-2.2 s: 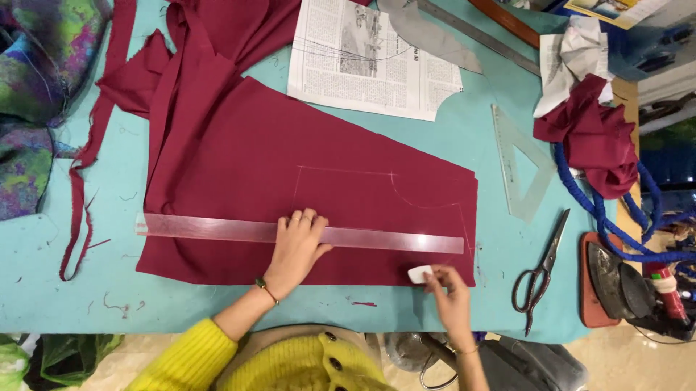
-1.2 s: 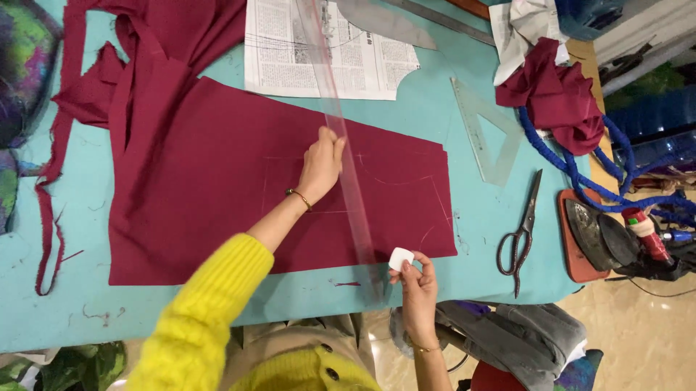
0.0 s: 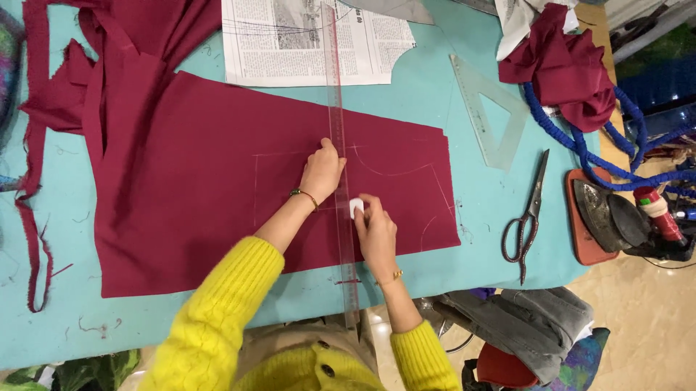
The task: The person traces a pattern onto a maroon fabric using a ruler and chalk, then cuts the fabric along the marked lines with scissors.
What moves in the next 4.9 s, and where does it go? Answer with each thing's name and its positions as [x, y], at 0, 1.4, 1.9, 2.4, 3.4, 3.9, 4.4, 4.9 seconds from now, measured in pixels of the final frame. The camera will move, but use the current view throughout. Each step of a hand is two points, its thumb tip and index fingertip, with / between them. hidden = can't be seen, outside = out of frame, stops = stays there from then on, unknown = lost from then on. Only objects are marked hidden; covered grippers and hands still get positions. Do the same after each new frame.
long clear plastic ruler: [339, 163] [229, 203] [236, 210] [239, 208] [238, 211] [237, 215] [109, 266] [148, 244]
white tailor's chalk: [357, 207] [292, 228] [268, 210] [266, 215] [265, 241] [276, 304] [275, 348] [343, 235]
left hand: [343, 160]/[328, 149] [223, 277]/[219, 250] [236, 281]/[230, 257] [242, 278]/[234, 255] [243, 277]/[234, 258] [247, 280]/[236, 259] [86, 279]/[60, 253] [168, 250]/[172, 242]
right hand: [358, 213]/[361, 202] [296, 230]/[295, 218] [270, 209]/[270, 198] [267, 215]/[266, 206] [266, 240]/[263, 232] [277, 302]/[266, 295] [272, 339]/[280, 342] [346, 231]/[346, 233]

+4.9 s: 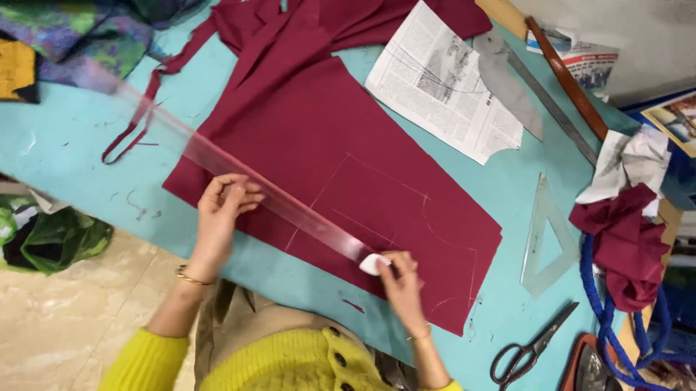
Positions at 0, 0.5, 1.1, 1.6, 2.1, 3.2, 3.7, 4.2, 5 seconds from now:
long clear plastic ruler: [228, 169] [259, 197] [247, 200] [251, 198] [256, 191] [243, 151] [264, 83] [288, 125] [284, 135]
white tailor's chalk: [374, 264] [421, 238] [399, 242] [387, 237] [353, 221] [365, 294] [293, 270] [338, 275] [398, 250]
left hand: [239, 184]/[245, 180] [241, 194]/[239, 189] [240, 199]/[237, 197] [244, 195]/[237, 196] [248, 187]/[243, 190] [235, 146]/[234, 145] [263, 76]/[272, 99] [331, 172]/[314, 159] [325, 174]/[343, 175]
right hand: [380, 262]/[378, 263] [423, 239]/[422, 238] [400, 245]/[400, 245] [386, 240]/[385, 242] [350, 223]/[350, 225] [366, 293]/[365, 295] [295, 265]/[293, 269] [340, 276]/[338, 285] [401, 255]/[401, 255]

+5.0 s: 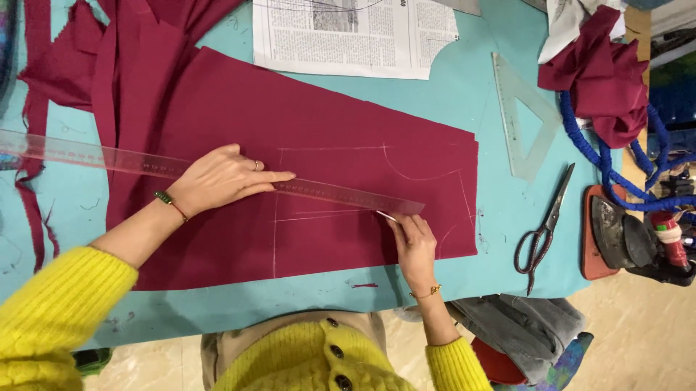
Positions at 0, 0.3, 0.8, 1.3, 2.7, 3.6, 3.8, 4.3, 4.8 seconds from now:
long clear plastic ruler: [207, 173] [204, 177] [202, 182] [199, 187] [153, 201] [156, 197] [158, 195] [153, 206] [138, 223]
white tailor's chalk: [386, 216] [377, 213] [371, 211] [361, 209] [467, 185] [378, 205] [375, 206] [359, 205] [337, 191]
left hand: [273, 187]/[292, 176] [274, 188]/[292, 176] [274, 190]/[291, 180] [274, 195]/[292, 182] [133, 197]/[134, 202] [193, 202]/[183, 195] [195, 199]/[185, 194] [198, 207]/[186, 206] [197, 222]/[187, 219]
right hand: [391, 220]/[391, 220] [381, 216]/[382, 216] [374, 215]/[377, 216] [363, 211]/[368, 213] [476, 187]/[469, 193] [380, 208]/[380, 209] [377, 209]/[377, 210] [360, 208]/[362, 211] [339, 192]/[338, 193]

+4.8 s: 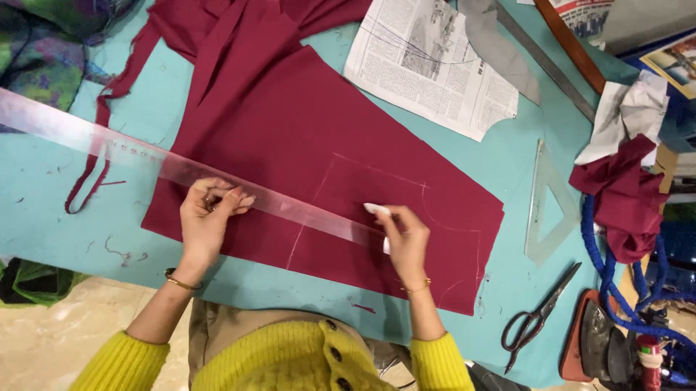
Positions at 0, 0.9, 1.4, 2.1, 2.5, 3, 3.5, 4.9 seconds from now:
long clear plastic ruler: [187, 173] [167, 167] [162, 168] [157, 184] [158, 168] [163, 170] [173, 220] [561, 203]
white tailor's chalk: [376, 210] [374, 224] [343, 213] [361, 217] [357, 216] [300, 197] [368, 298] [496, 279]
left hand: [237, 191]/[229, 186] [211, 183]/[202, 178] [213, 183]/[205, 181] [185, 190]/[175, 190] [194, 178]/[184, 178] [195, 179]/[184, 179] [234, 242]/[222, 239] [404, 330]/[408, 312]
right hand: [378, 211]/[376, 212] [375, 227]/[378, 231] [338, 216]/[341, 218] [362, 220]/[363, 220] [356, 220]/[359, 222] [294, 201]/[296, 202] [372, 298]/[368, 298] [509, 283]/[503, 281]

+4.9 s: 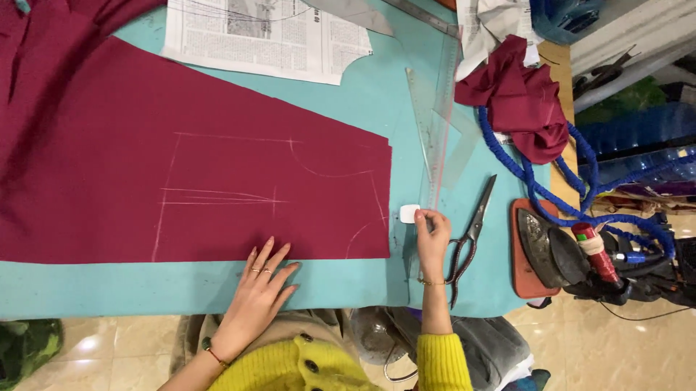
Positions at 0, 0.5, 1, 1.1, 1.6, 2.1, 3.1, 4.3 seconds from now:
long clear plastic ruler: [442, 119] [431, 155] stops
black tailor's scissors: [470, 237] [468, 238] [484, 255] [475, 278] [187, 310] [135, 342] [130, 316] [123, 272]
left hand: [296, 286]/[297, 267] [306, 288]/[307, 271] [244, 287]/[249, 279] [209, 283]/[215, 276] [81, 295]/[92, 286] [83, 293]/[103, 270] [84, 293]/[104, 259] [71, 286]/[93, 259]
right hand: [419, 214]/[417, 215] [453, 269]/[475, 253] [462, 278]/[493, 273] [453, 293]/[484, 281] [157, 352]/[182, 306] [106, 388]/[136, 356] [99, 343]/[128, 323] [99, 279]/[105, 289]

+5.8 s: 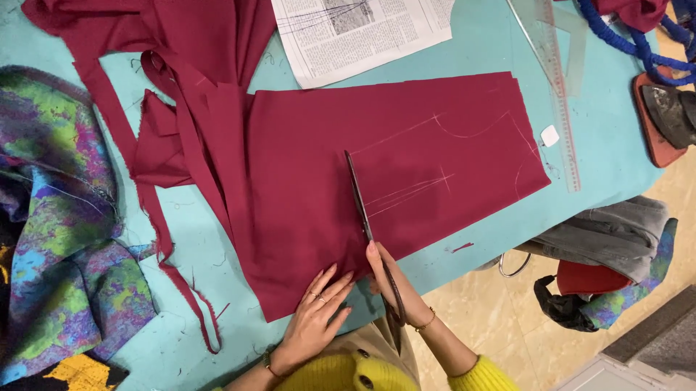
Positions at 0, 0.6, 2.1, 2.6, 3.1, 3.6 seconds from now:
black tailor's scissors: [371, 244] [369, 231] [352, 169] [421, 200] [524, 274] [561, 271]
large maroon fabric: [272, 179] [272, 179] [272, 179] [262, 158] [202, 152] [202, 152]
left hand: [349, 307]/[355, 282] [350, 305]/[356, 281] [350, 307]/[354, 282] [283, 287]/[251, 267] [377, 266]/[369, 242] [512, 247]/[515, 219]
right hand: [366, 244]/[371, 268] [367, 227]/[359, 249] [354, 164]/[343, 196] [437, 202]/[400, 221] [540, 278]/[505, 262] [586, 281]/[541, 269]

